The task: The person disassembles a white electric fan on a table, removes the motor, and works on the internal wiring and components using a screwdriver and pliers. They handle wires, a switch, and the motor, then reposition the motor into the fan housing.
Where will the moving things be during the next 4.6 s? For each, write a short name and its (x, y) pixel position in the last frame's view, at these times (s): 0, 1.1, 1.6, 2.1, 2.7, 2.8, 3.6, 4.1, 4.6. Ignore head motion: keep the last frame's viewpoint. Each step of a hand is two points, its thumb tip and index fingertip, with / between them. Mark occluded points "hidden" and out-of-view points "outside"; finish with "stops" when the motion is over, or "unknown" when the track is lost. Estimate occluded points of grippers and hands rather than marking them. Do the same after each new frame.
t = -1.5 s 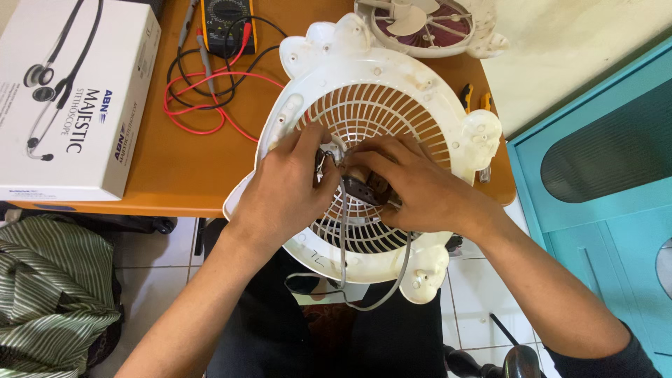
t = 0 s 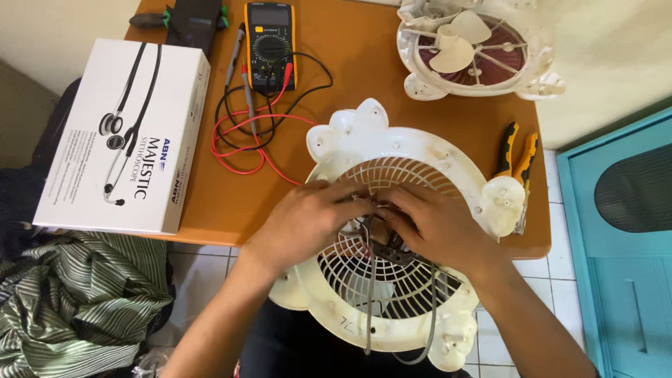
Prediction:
white fan housing with grille and motor: (391, 236) (382, 194) (384, 198) (388, 198) (390, 205) (389, 204) (376, 194) (375, 193) (381, 198)
small black rotary switch: hidden hidden (333, 191) (352, 192) (341, 211) (339, 214) (331, 202) (332, 199) (334, 195)
left hand: (344, 225)/(369, 210) (338, 172)/(345, 163) (318, 141)/(309, 101) (320, 171)/(306, 131) (324, 177)/(312, 135) (325, 177)/(312, 135) (309, 171)/(297, 131) stops
right hand: (386, 216)/(381, 200) (358, 185)/(352, 167) (335, 207)/(328, 185) (366, 202)/(356, 184) (350, 221)/(350, 204) (348, 233)/(350, 211) (343, 209)/(333, 195) (341, 212)/(345, 194) (341, 205)/(342, 192)

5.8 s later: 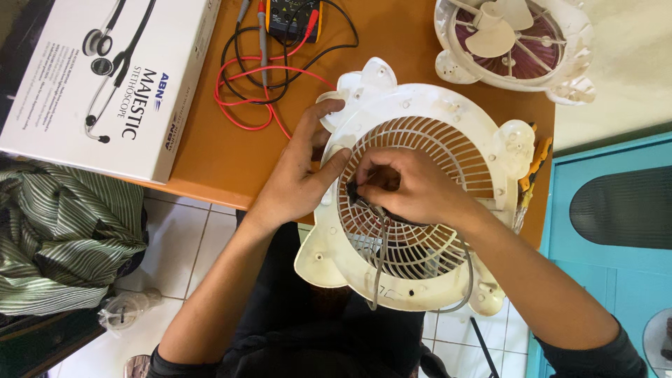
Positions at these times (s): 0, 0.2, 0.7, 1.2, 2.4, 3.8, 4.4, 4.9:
white fan housing with grille and motor: (416, 196) (416, 196) (416, 195) (416, 195) (419, 195) (415, 177) stops
small black rotary switch: (354, 191) (359, 185) (364, 183) (367, 187) stops
clear and yellow screwdriver: hidden hidden hidden hidden hidden (538, 242) (626, 339) (554, 322)
left hand: (346, 155)/(340, 104) (346, 154)/(341, 103) (347, 156)/(339, 104) (346, 155)/(340, 106) (349, 150)/(341, 102) (538, 304)/(563, 283) (516, 306)/(534, 300) (486, 312)/(505, 302)
right hand: (362, 196)/(362, 187) (370, 196)/(365, 183) (376, 203)/(369, 189) (382, 203)/(372, 192) (374, 193)/(372, 162) (523, 263)/(548, 243) (652, 348)/(657, 332) (563, 329)/(575, 313)

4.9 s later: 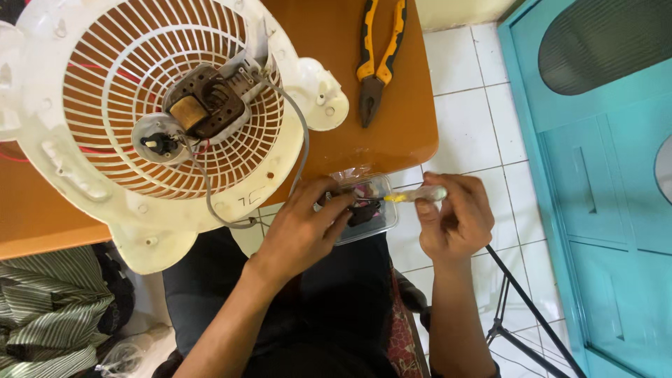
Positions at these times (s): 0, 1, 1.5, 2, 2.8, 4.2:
clear and yellow screwdriver: (412, 195) (390, 203) (407, 208) (415, 211) (399, 209) (437, 210)
left hand: (347, 217)/(353, 197) (341, 220)/(338, 202) (348, 225)/(363, 207) (355, 226)/(355, 208) (355, 225)/(358, 200) (357, 225)/(360, 209)
right hand: (418, 198)/(434, 175) (385, 211)/(398, 190) (409, 212)/(422, 193) (426, 207)/(432, 189) (400, 210)/(411, 194) (479, 211)/(476, 185)

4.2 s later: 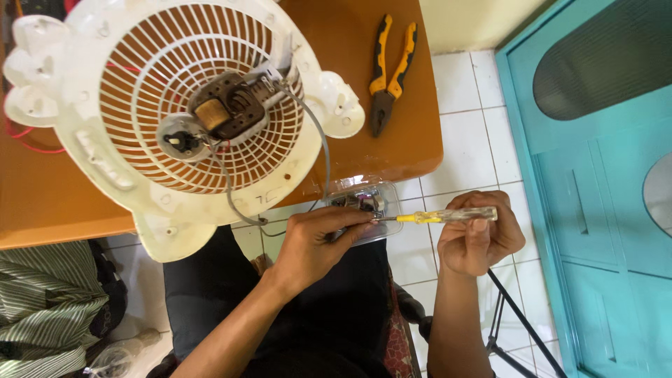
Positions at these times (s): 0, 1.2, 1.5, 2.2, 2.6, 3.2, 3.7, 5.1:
white fan housing with grille and motor: (197, 103) (197, 103) (197, 103) (197, 103) (197, 103) (197, 103) (197, 103) (220, 87)
clear and yellow screwdriver: (441, 216) (211, 115) (161, 92) (43, 69) (75, 65) (121, 45) (127, 49) (137, 80)
small screw: (375, 219) (160, 161) (169, 139) (131, 128) (143, 122) (159, 114) (160, 120) hidden
left hand: (365, 228)/(369, 212) (147, 175)/(145, 150) (161, 155)/(157, 132) (129, 143)/(119, 93) (139, 136)/(143, 88) (152, 126)/(156, 90) (150, 129)/(161, 94) (170, 132)/(177, 121)
right hand: (481, 217)/(477, 195) (227, 114)/(272, 52) (192, 89)/(206, 19) (61, 67)/outside (99, 86)/outside (136, 62)/outside (144, 63)/outside (161, 98)/(124, 39)

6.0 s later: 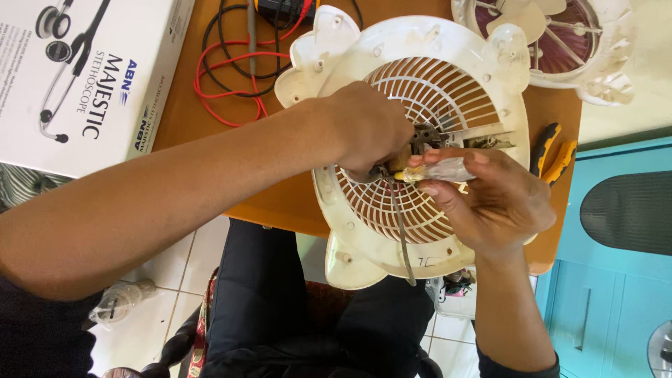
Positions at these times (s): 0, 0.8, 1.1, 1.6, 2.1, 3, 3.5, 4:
white fan housing with grille and motor: (418, 145) (419, 147) (421, 148) (423, 150) (423, 153) (426, 159) (427, 156) (424, 152)
clear and yellow screwdriver: (430, 171) (409, 169) (410, 168) (411, 168) (410, 171) (412, 181) (410, 178) (403, 178)
left hand: (359, 179)/(375, 157) (355, 179)/(365, 160) (355, 181)/(368, 162) (355, 177)/(366, 160) (354, 178)/(366, 162) (361, 185)/(364, 167) (364, 178)/(367, 166) (356, 171)/(377, 154)
right hand: (431, 183)/(472, 151) (407, 185)/(432, 162) (411, 184)/(435, 160) (412, 186)/(432, 160) (409, 183)/(429, 159) (410, 190)/(428, 176) (410, 188)/(431, 177) (408, 191)/(426, 178)

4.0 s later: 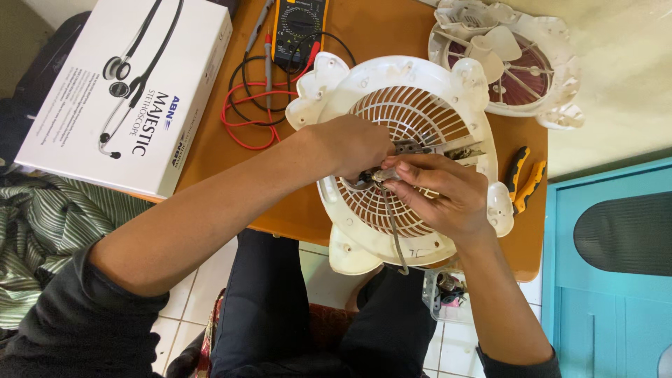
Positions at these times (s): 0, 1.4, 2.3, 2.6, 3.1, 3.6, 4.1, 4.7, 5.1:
white fan housing with grille and motor: (405, 161) (401, 155) (396, 152) stops
clear and yellow screwdriver: (385, 174) (381, 172) (373, 165) (380, 158) (373, 166) stops
left hand: (351, 181)/(368, 166) (354, 186)/(370, 165) (347, 174)/(350, 165) (347, 175)/(351, 167) (350, 175)/(354, 163) (347, 178)/(348, 161) (348, 179)/(361, 158) (349, 178)/(353, 167) (343, 166)/(353, 156)
right hand: (391, 186)/(402, 172) (383, 181)/(401, 174) (380, 173)/(384, 158) (390, 159)/(397, 148) (379, 165)/(380, 161) (378, 165)/(386, 161) (376, 170)/(395, 162) (378, 165)/(390, 159) (381, 171)/(398, 166)

